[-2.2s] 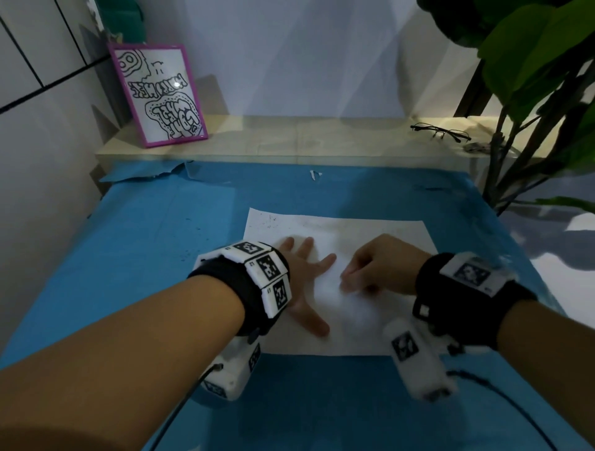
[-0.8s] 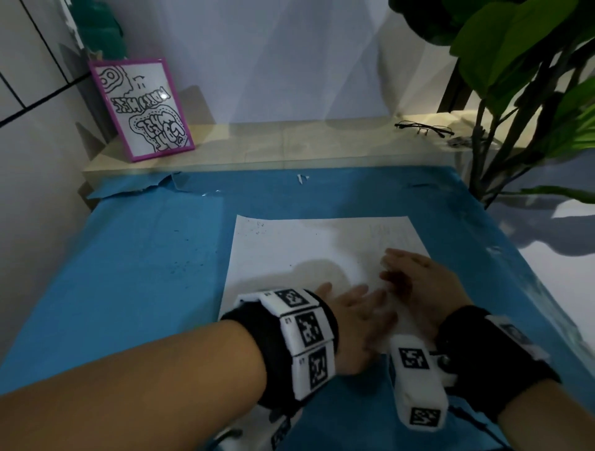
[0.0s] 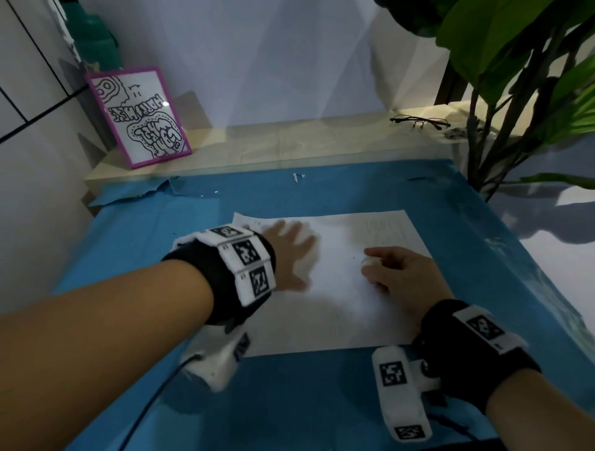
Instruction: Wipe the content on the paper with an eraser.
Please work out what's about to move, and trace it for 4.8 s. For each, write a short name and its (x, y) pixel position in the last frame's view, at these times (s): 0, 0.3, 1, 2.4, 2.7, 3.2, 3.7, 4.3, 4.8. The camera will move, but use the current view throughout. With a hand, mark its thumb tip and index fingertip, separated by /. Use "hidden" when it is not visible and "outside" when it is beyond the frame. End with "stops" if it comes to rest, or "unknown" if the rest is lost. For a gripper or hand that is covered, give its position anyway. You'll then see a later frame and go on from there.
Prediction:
small white eraser: (368, 261) (335, 275) (328, 294) (333, 298) (337, 297) (336, 321) (328, 328) (342, 296) (366, 269)
left hand: (306, 282)/(309, 232) (314, 332)/(322, 258) (315, 329)/(322, 258) (316, 294)/(319, 259) (316, 295)/(319, 258) (317, 294)/(320, 256) (317, 294)/(320, 256) (314, 294)/(321, 260) (367, 386)/(383, 329)
right hand: (364, 265)/(362, 253) (330, 281)/(328, 270) (326, 305)/(326, 295) (327, 310)/(329, 299) (337, 311)/(336, 302) (334, 330)/(331, 321) (325, 332)/(326, 326) (336, 304)/(338, 299) (361, 275)/(365, 274)

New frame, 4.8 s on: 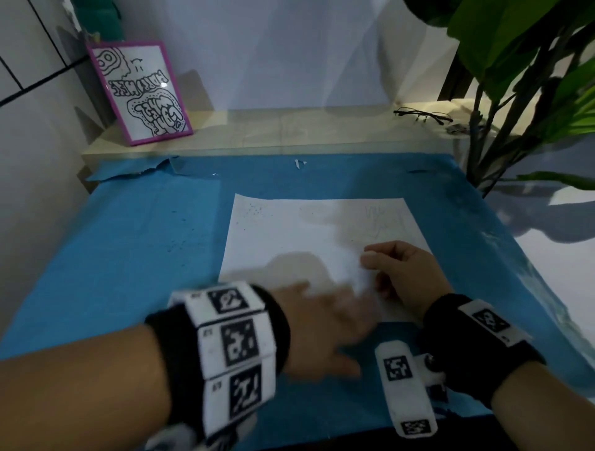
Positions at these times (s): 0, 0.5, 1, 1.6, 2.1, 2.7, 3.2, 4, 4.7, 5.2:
small white eraser: (365, 254) (361, 258) (333, 272) (347, 255) (351, 256) (342, 291) (341, 288) (349, 280) (352, 272) (353, 286)
left hand: (362, 363)/(379, 311) (310, 306)/(319, 277) (321, 316)/(332, 247) (319, 311)/(333, 243) (322, 310)/(336, 243) (319, 313)/(336, 242) stops
right hand: (360, 259)/(363, 259) (356, 262)/(360, 262) (332, 276)/(332, 271) (341, 263)/(343, 259) (346, 261)/(349, 260) (341, 294)/(344, 290) (341, 294)/(345, 290) (346, 286)/(348, 283) (348, 278)/(349, 277) (349, 282)/(348, 280)

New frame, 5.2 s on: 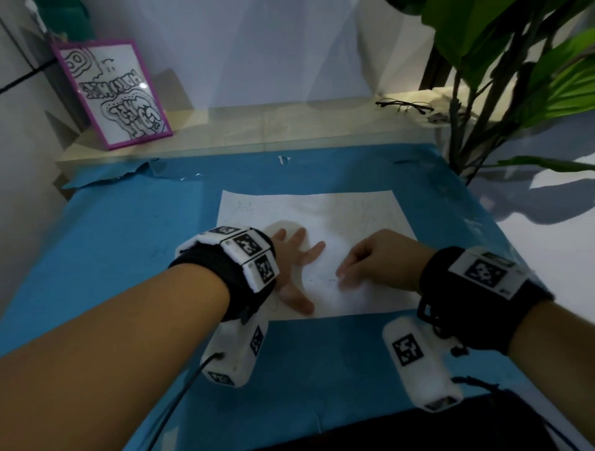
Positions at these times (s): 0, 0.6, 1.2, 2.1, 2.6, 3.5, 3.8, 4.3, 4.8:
small white eraser: (339, 280) (368, 242) (367, 243) (364, 242) (365, 244) (333, 206) hidden hidden hidden
left hand: (308, 312)/(323, 239) (302, 270)/(298, 234) (327, 335)/(323, 296) (288, 238)/(275, 205) (319, 207)/(302, 175) (357, 264)/(312, 210) (344, 257)/(312, 206) (337, 262)/(311, 209) (356, 269)/(327, 207)
right hand: (335, 276)/(335, 274) (368, 238)/(373, 237) (364, 243)/(367, 238) (362, 245)/(361, 243) (360, 250)/(360, 243) (332, 211)/(335, 207) (330, 202)/(332, 197) (327, 197)/(329, 195) (344, 209)/(348, 207)

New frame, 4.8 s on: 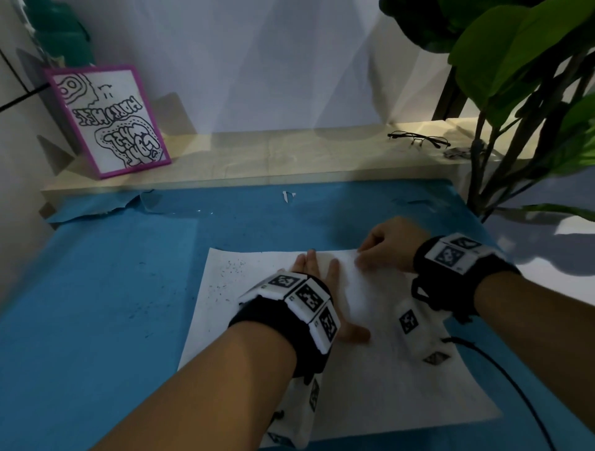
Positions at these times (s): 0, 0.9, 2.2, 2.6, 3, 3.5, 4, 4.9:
left hand: (368, 336)/(336, 254) (365, 337)/(334, 256) (365, 336)/(334, 256) (360, 327)/(334, 255) (367, 336)/(334, 256) (404, 298)/(409, 264) (358, 264)/(339, 239) (357, 325)/(350, 251)
right hand: (355, 260)/(359, 257) (368, 255)/(375, 254) (369, 251)/(371, 252) (350, 253)/(353, 252) (361, 242)/(363, 245) (425, 246)/(417, 254) (405, 252)/(406, 249) (353, 272)/(350, 267)

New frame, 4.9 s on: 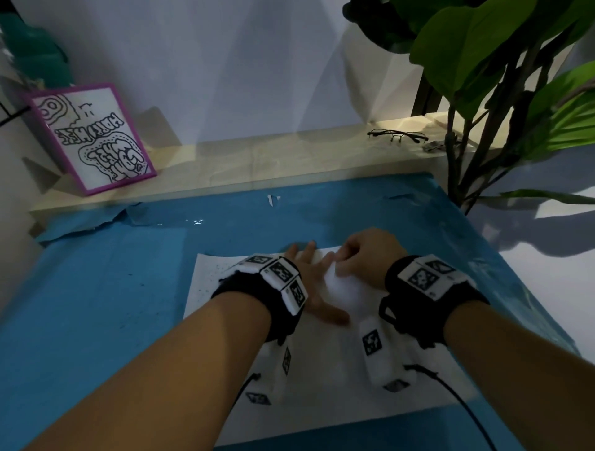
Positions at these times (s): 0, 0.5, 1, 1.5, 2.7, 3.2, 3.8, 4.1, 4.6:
small white eraser: hidden hidden (342, 290) (340, 278) (347, 282) hidden hidden hidden (395, 249)
left hand: (343, 320)/(335, 249) (344, 320)/(340, 247) (343, 318)/(333, 248) (343, 316)/(332, 247) (344, 319)/(332, 247) (345, 322)/(334, 247) (345, 322)/(336, 249) (349, 315)/(334, 252) (349, 264)/(339, 235)
right hand: (337, 269)/(334, 264) (334, 271)/(332, 263) (341, 297)/(341, 290) (343, 282)/(341, 277) (349, 286)/(349, 281) (337, 268)/(337, 267) (331, 276)/(335, 272) (377, 249)/(380, 254) (395, 247)/(398, 250)

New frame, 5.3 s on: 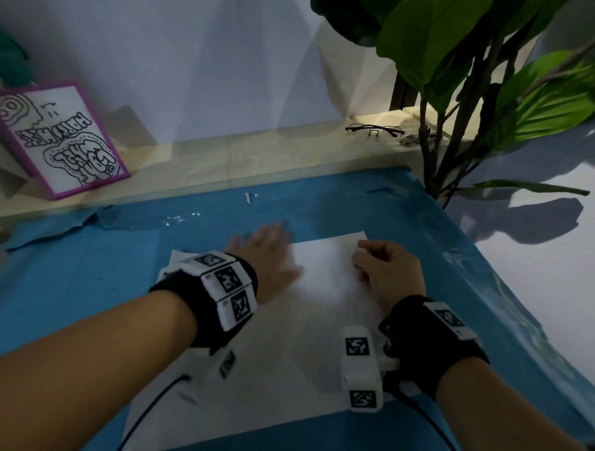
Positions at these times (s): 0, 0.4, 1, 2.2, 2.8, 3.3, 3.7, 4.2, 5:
small white eraser: (358, 248) (324, 296) (322, 304) hidden hidden hidden (336, 273) (364, 258) (326, 293)
left hand: (300, 273)/(287, 232) (320, 352)/(316, 266) (319, 352)/(317, 266) (319, 350)/(317, 265) (321, 351)/(318, 265) (316, 351)/(317, 265) (314, 351)/(316, 266) (313, 271)/(295, 241) (310, 389)/(307, 289)
right hand: (356, 253)/(356, 246) (323, 297)/(325, 291) (321, 304)/(323, 301) (331, 279)/(328, 279) (329, 269)/(331, 262) (323, 295)/(323, 289) (332, 273)/(337, 272) (361, 258)/(364, 254) (322, 298)/(324, 294)

